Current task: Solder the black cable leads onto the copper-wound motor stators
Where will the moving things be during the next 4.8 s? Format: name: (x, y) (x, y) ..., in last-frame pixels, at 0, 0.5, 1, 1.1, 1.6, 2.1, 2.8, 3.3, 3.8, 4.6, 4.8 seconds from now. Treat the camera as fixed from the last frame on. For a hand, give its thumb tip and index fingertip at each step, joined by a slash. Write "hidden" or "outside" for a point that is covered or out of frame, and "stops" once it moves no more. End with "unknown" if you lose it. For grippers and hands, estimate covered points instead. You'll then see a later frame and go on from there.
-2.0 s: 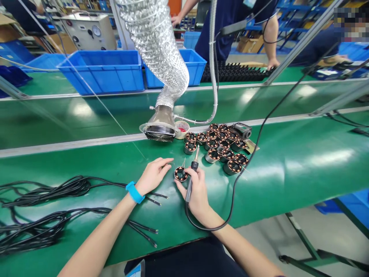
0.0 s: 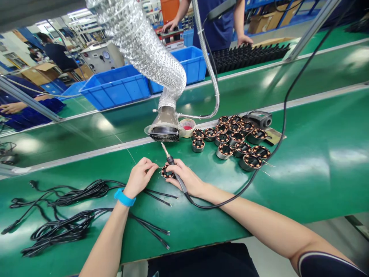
soldering iron with grey handle: (175, 169) (174, 168) (177, 167) (176, 166) (172, 169) (163, 177) (172, 176) (186, 169) stops
left hand: (156, 166)/(159, 168) (154, 165)/(156, 174) (163, 191)/(161, 192) (153, 177)/(155, 175) (156, 174)/(161, 175) (163, 185)/(163, 188) (161, 175)/(159, 180) (154, 167)/(153, 170) stops
right hand: (168, 180)/(165, 172) (168, 180)/(165, 171) (169, 179)/(167, 169) (169, 178)/(166, 168) (161, 171)/(160, 168) (154, 183)/(150, 177) (164, 176)/(159, 173) (175, 163)/(168, 163) (173, 165)/(166, 167) (176, 162)/(169, 164) (176, 162)/(169, 164)

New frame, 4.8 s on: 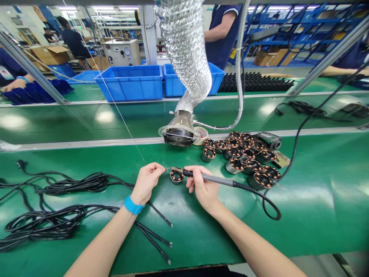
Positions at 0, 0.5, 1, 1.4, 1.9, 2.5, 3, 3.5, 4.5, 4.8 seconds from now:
soldering iron with grey handle: (203, 177) (202, 177) (179, 173) (180, 174) (205, 177) (202, 185) (206, 180) (198, 181) (181, 177) (192, 176)
left hand: (166, 168)/(164, 172) (167, 169)/(164, 172) (171, 172)/(169, 176) (171, 173)/(168, 178) (171, 174)/(167, 180) stops
right hand: (195, 168)/(184, 169) (193, 169)/(183, 169) (175, 172)/(167, 161) (175, 174)/(168, 164) (190, 172)/(186, 166) (189, 176)/(183, 178) (193, 173)/(187, 172) (187, 173)/(182, 169) (177, 178)/(169, 169) (185, 174)/(181, 167)

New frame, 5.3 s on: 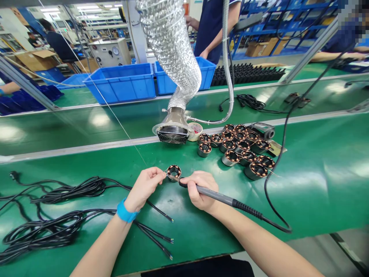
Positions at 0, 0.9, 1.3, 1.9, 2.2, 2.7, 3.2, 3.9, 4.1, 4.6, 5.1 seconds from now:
soldering iron with grey handle: (203, 190) (206, 186) (191, 183) (179, 168) (181, 167) (181, 167) (175, 171) (187, 175) (237, 190) (264, 175) (247, 186)
copper-wound motor stator: (174, 173) (174, 173) (173, 173) (174, 170) (175, 169) (174, 169) (165, 173) (162, 161) (148, 149) (147, 144) (147, 144)
copper-wound motor stator: (256, 171) (256, 171) (256, 171) (256, 171) (256, 171) (256, 171) (256, 171) (256, 171) (256, 171) (251, 171) (232, 179)
bundled black power cable: (85, 187) (87, 187) (87, 187) (88, 188) (87, 186) (89, 186) (92, 186) (92, 185) (92, 185) (82, 188) (82, 188)
left hand: (169, 172)/(164, 180) (169, 172)/(164, 180) (170, 171)/(164, 180) (165, 167)/(159, 175) (164, 170)/(158, 174) (169, 170)/(164, 172) (169, 175)/(166, 177) (149, 156)/(150, 157) (143, 147)/(143, 146) (133, 148)/(138, 149) (144, 211)/(149, 203)
right hand: (188, 180)/(180, 184) (194, 175)/(185, 179) (181, 178)/(176, 172) (173, 176)/(169, 165) (175, 176)/(171, 164) (175, 176)/(171, 164) (173, 177)/(165, 168) (185, 181)/(178, 170) (237, 190)/(228, 182) (250, 176)/(249, 163) (234, 187)/(234, 175)

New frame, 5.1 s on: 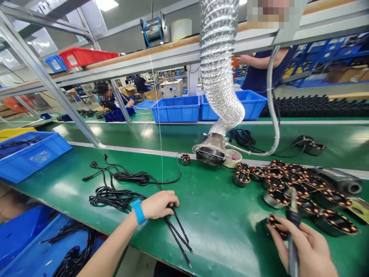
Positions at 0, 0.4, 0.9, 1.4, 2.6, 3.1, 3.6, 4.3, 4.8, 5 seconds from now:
soldering iron with grey handle: (293, 235) (216, 201) (213, 193) (212, 193) (212, 191) (214, 191) (214, 191) (214, 190) (212, 184) (209, 182)
copper-wound motor stator: (277, 227) (206, 197) (206, 197) (204, 193) (202, 195) (205, 191) (206, 193) (204, 190) (204, 187) (201, 187)
left hand: (173, 214)/(178, 209) (187, 186)/(187, 193) (202, 182)/(199, 186) (198, 180)/(196, 186) (198, 180)/(197, 187) (201, 184)/(201, 193) (199, 180)/(198, 189) (198, 202)/(192, 202) (196, 183)/(196, 183) (195, 182)/(194, 189)
right hand: (274, 230)/(275, 216) (215, 208)/(205, 199) (203, 196)/(203, 187) (204, 196)/(201, 187) (205, 199)/(202, 188) (207, 196)/(204, 186) (206, 196)/(202, 186) (208, 197)/(204, 187) (204, 188)/(201, 178) (200, 182)/(199, 174)

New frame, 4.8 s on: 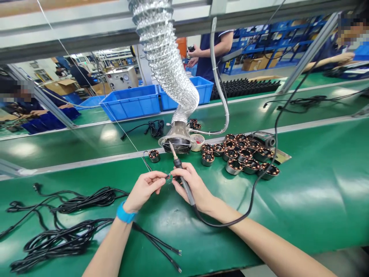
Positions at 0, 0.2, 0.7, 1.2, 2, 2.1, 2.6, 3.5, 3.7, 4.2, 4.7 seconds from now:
soldering iron with grey handle: (182, 175) (179, 175) (181, 176) (180, 181) (181, 182) (177, 184) (183, 175) (194, 176) (196, 175) (196, 176) (193, 178)
left hand: (166, 179)/(168, 178) (166, 179)/(166, 186) (168, 182)/(166, 186) (167, 183)/(163, 185) (173, 190)/(171, 196) (170, 187)/(168, 194) (166, 177)/(163, 182) (167, 174)/(163, 179) stops
right hand: (176, 182)/(170, 174) (171, 178)/(167, 170) (171, 182)/(172, 173) (171, 187)/(170, 178) (174, 187)/(169, 180) (173, 188)/(166, 182) (180, 178)/(172, 172) (184, 177)/(178, 177) (187, 175)/(182, 175) (187, 175)/(182, 175) (184, 178)/(179, 179)

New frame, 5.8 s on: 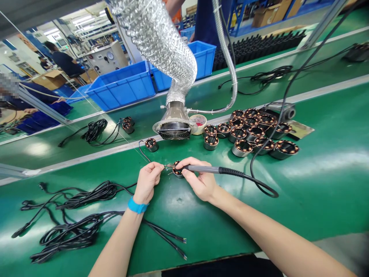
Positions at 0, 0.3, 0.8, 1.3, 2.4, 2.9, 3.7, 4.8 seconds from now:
soldering iron with grey handle: (194, 168) (198, 167) (198, 168) (197, 168) (171, 169) (174, 170) (183, 165) (200, 173)
bundled black power cable: (89, 199) (89, 199) (89, 198) (89, 199) (94, 202) (100, 197) (89, 199) (89, 199)
left hand: (165, 164)/(162, 169) (165, 165)/(162, 170) (165, 165)/(162, 170) (164, 165)/(162, 170) (168, 170)/(166, 174) (169, 171)/(166, 177) (166, 169)/(165, 175) (165, 169)/(162, 177)
right hand: (183, 169)/(177, 170) (186, 168)/(180, 168) (186, 168)/(180, 168) (185, 168)/(179, 168) (169, 175)/(159, 167) (171, 175)/(163, 168) (175, 169)/(171, 160) (186, 168)/(178, 173)

